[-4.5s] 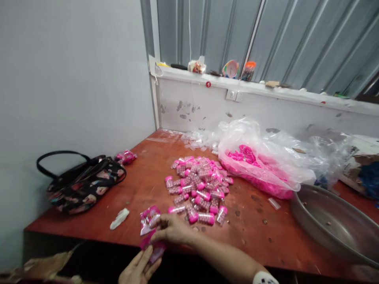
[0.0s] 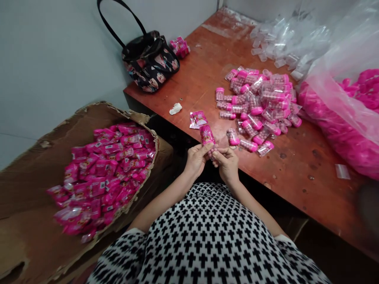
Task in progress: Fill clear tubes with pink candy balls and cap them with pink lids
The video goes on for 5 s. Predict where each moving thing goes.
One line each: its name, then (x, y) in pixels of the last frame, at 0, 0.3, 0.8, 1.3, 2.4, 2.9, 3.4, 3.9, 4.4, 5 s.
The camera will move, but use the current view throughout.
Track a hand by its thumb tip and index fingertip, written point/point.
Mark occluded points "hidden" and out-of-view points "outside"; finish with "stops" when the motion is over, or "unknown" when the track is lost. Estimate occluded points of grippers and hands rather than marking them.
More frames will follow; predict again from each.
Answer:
pink printed wrapper sleeve: (207, 135) (207, 134) (209, 135) (210, 135) (208, 136) (205, 136) (203, 141) (201, 140) (197, 144) hidden
pink-capped candy tube: (211, 148) (212, 148) (214, 149) (214, 151) (213, 152) (210, 150) (208, 152) (205, 151) (200, 150) hidden
left hand: (213, 144)/(214, 147) (209, 142)/(212, 145) (205, 146)/(208, 144) (207, 148)/(209, 149) (206, 150)/(208, 153) (201, 148)/(203, 146) (210, 150)/(211, 154) (205, 148)/(207, 152) (202, 154)/(205, 154) (146, 144)/(153, 138)
right hand: (214, 152)/(218, 153) (214, 152)/(219, 152) (218, 151)/(221, 151) (216, 152)/(220, 152) (214, 153)/(219, 153) (213, 151)/(217, 150) (211, 154)/(216, 155) (209, 156)/(212, 154) (207, 158)/(210, 154) (186, 156)/(187, 156)

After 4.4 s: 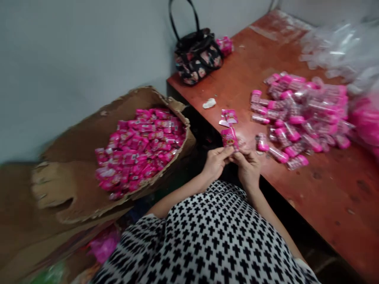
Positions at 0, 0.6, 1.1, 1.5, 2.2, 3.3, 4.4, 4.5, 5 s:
pink printed wrapper sleeve: hidden hidden hidden (232, 116) (234, 145) (226, 138) (235, 131) (236, 133) (238, 136)
pink-capped candy tube: (262, 143) (262, 143) (262, 143) (262, 143) (262, 143) (246, 151) (239, 149) stops
left hand: (234, 149)/(235, 150) (184, 127)/(189, 124) (213, 105)/(214, 102) (232, 120)/(235, 119) (235, 148)/(233, 149) (226, 136)/(227, 137) (243, 142)/(241, 144) (244, 143)/(241, 147) (243, 148)/(241, 150)
right hand: (236, 154)/(238, 152) (217, 147)/(216, 147) (230, 149)/(229, 152) (238, 147)/(236, 150) (243, 144)/(243, 140) (248, 152)/(252, 154) (240, 154)/(242, 154) (241, 154)/(243, 154) (243, 155)/(245, 152)

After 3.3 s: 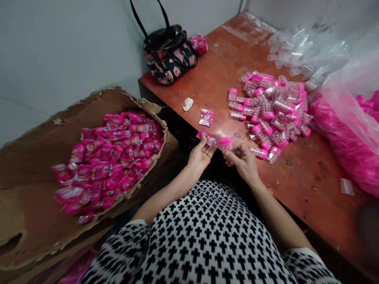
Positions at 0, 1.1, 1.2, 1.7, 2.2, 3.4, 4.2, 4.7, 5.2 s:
pink printed wrapper sleeve: (206, 138) (213, 131) (215, 132) (216, 136) hidden hidden hidden hidden hidden
pink-capped candy tube: (258, 152) (258, 152) (258, 152) (258, 152) (258, 152) (258, 152) (252, 146) (249, 150) (225, 153)
left hand: (206, 136)/(207, 137) (222, 141)/(221, 143) (223, 142)/(221, 146) (222, 147)/(221, 149) (168, 129)/(174, 126) (210, 141)/(208, 142) (203, 139)/(206, 140) (209, 140)/(209, 142) (211, 138)/(213, 140)
right hand: (228, 151)/(232, 151) (220, 153)/(223, 153) (221, 153)/(223, 153) (223, 154)/(225, 150) (219, 151)/(220, 153) (216, 126)/(220, 123) (242, 156)/(239, 154) (243, 154)/(248, 154) (225, 156)/(227, 157)

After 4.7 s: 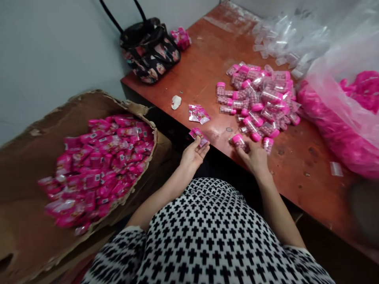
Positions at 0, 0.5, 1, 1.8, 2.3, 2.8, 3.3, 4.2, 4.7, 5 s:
pink printed wrapper sleeve: (199, 137) (201, 135) (202, 136) (202, 137) (203, 135) (204, 133) (209, 134) (210, 137) (177, 130) hidden
pink-capped candy tube: (240, 143) (215, 149) (217, 148) (220, 151) (211, 151) (212, 147) (214, 148) (213, 148) (185, 138) hidden
left hand: (199, 137)/(200, 139) (201, 135)/(203, 137) (202, 135)/(203, 137) (202, 136)/(203, 138) (204, 134)/(206, 141) (214, 141)/(210, 146) (218, 145)/(215, 150) (214, 143)/(212, 149) (182, 140)/(188, 140) (194, 123)/(189, 114)
right hand: (235, 148)/(240, 147) (216, 152)/(218, 152) (221, 151)/(220, 151) (223, 149)/(220, 150) (215, 149)/(211, 153) (215, 149)/(213, 150) (216, 150)/(214, 152) (218, 150)/(217, 149) (208, 149)/(211, 148) (211, 147)/(211, 150)

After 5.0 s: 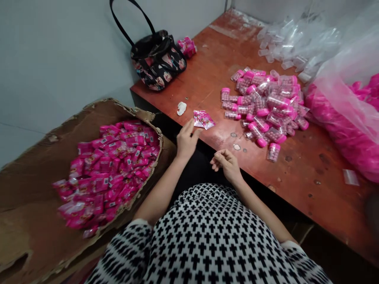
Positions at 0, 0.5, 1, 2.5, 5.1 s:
pink printed wrapper sleeve: hidden (216, 126) (212, 139) (199, 141) (129, 198)
pink-capped candy tube: (233, 115) (233, 115) hidden (215, 150) (153, 204)
left hand: (200, 130)/(195, 121) (215, 133)/(215, 128) (213, 142)/(211, 144) (199, 138)/(200, 140) (137, 208)/(151, 198)
right hand: (216, 154)/(216, 157) (225, 133)/(228, 128) (219, 122)/(222, 118) (214, 151)/(217, 150) (152, 208)/(158, 196)

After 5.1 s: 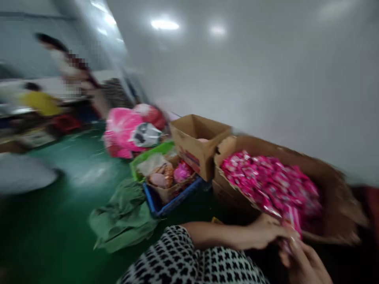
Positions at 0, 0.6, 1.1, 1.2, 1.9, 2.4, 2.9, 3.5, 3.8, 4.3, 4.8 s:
pink printed wrapper sleeve: (291, 219) outside outside outside hidden hidden hidden hidden hidden hidden hidden
pink-capped candy tube: (287, 241) outside outside outside hidden hidden hidden hidden hidden hidden hidden
left hand: (299, 235)/(293, 240) outside outside outside outside outside outside outside outside outside outside
right hand: (291, 245)/(292, 244) outside outside outside outside outside outside outside outside outside outside

